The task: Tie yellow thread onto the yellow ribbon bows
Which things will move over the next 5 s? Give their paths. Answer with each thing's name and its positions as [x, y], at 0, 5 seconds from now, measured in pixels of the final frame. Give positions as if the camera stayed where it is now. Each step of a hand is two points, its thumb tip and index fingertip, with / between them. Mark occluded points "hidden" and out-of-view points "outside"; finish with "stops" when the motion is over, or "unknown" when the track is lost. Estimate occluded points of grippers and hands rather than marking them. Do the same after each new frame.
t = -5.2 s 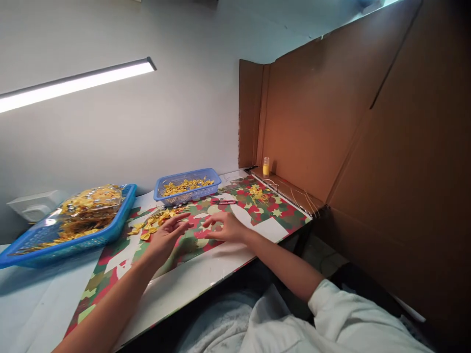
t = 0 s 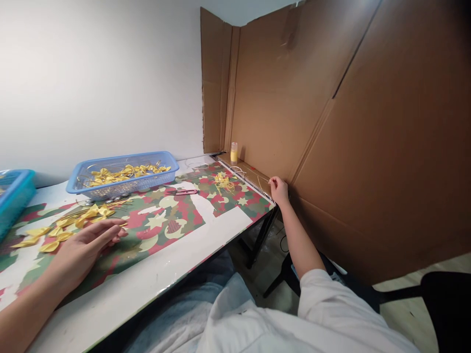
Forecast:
right hand: [271, 181]/[269, 183] [239, 164]/[242, 158]

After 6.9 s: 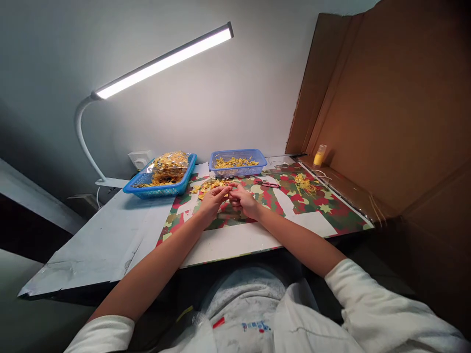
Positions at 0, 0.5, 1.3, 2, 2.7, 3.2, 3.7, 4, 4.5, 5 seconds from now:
yellow thread with needle: [230, 191] [213, 189] [242, 204] [228, 186] [242, 186] [239, 187] [234, 190] [232, 192] stops
left hand: [229, 188]/[230, 190] [193, 168]/[192, 172] [183, 171]/[183, 172] [217, 182]/[218, 185] [229, 198]/[228, 197] [229, 198]/[223, 198] [230, 192]/[227, 187] [225, 191]/[226, 184] stops
right hand: [229, 193]/[229, 188] [232, 204]/[227, 198] [308, 238]/[303, 236] [231, 191]/[228, 187] [246, 171]/[247, 174] [237, 180]/[240, 185] [234, 186]/[234, 191] [231, 190]/[231, 195] [233, 194]/[227, 194] [233, 194]/[227, 196]

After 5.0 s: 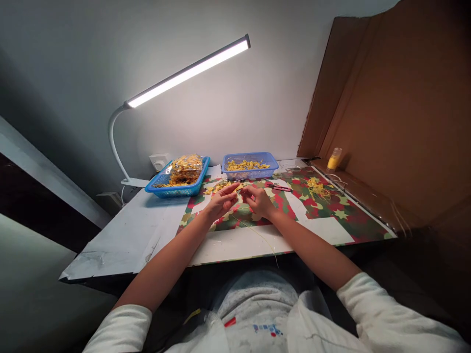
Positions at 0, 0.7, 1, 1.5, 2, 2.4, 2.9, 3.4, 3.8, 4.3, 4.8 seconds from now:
yellow ribbon bow: [238, 190] [239, 192] [238, 193] [238, 193] [239, 194] [239, 193] [238, 194] [239, 201] stops
left hand: [237, 195]/[237, 185] [239, 198]/[239, 186] [236, 196]/[239, 185] [236, 196]/[237, 185] [238, 197]/[238, 187] [238, 194]/[237, 187] [240, 195]/[235, 193] [241, 202]/[237, 198] [239, 200]/[236, 197] [242, 204]/[237, 199] [241, 200]/[237, 196]

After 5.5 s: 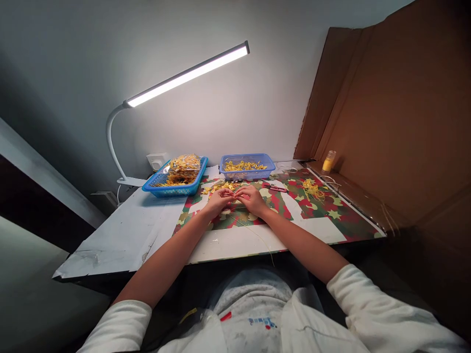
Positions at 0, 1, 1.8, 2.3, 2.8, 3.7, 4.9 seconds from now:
yellow thread with needle: [238, 199] [291, 180] [303, 178] [270, 182] [266, 181] [263, 180] [243, 194]
small metal bell: hidden hidden hidden hidden hidden [228, 181] [238, 189]
left hand: [238, 199]/[232, 196] [226, 199]/[227, 197] [230, 197]/[230, 195] [238, 185]/[237, 182] [245, 186]/[242, 183] [232, 183]/[229, 185] [240, 187]/[241, 188]
right hand: [235, 197]/[235, 199] [324, 167]/[325, 168] [341, 135]/[338, 138] [273, 168]/[274, 171] [265, 175]/[266, 178] [263, 176]/[265, 179] [242, 195]/[241, 197]

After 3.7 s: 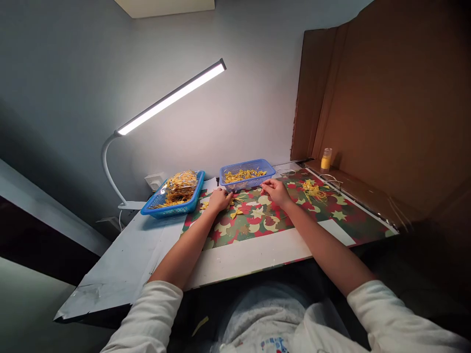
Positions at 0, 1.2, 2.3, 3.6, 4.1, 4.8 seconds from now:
yellow thread with needle: [261, 188] [242, 205] [241, 207] [242, 202] [259, 162] [261, 178]
small metal bell: [227, 192] [237, 201] [238, 205] [240, 200] [258, 176] [260, 221]
left hand: [231, 194]/[228, 196] [237, 199]/[240, 199] [241, 206]/[239, 205] [240, 202]/[242, 202] [238, 216]/[241, 215] [232, 213]/[231, 212]
right hand: [260, 184]/[263, 187] [240, 206]/[240, 209] [240, 207]/[240, 210] [241, 201]/[242, 204] [256, 139]/[255, 144] [256, 152]/[257, 155]

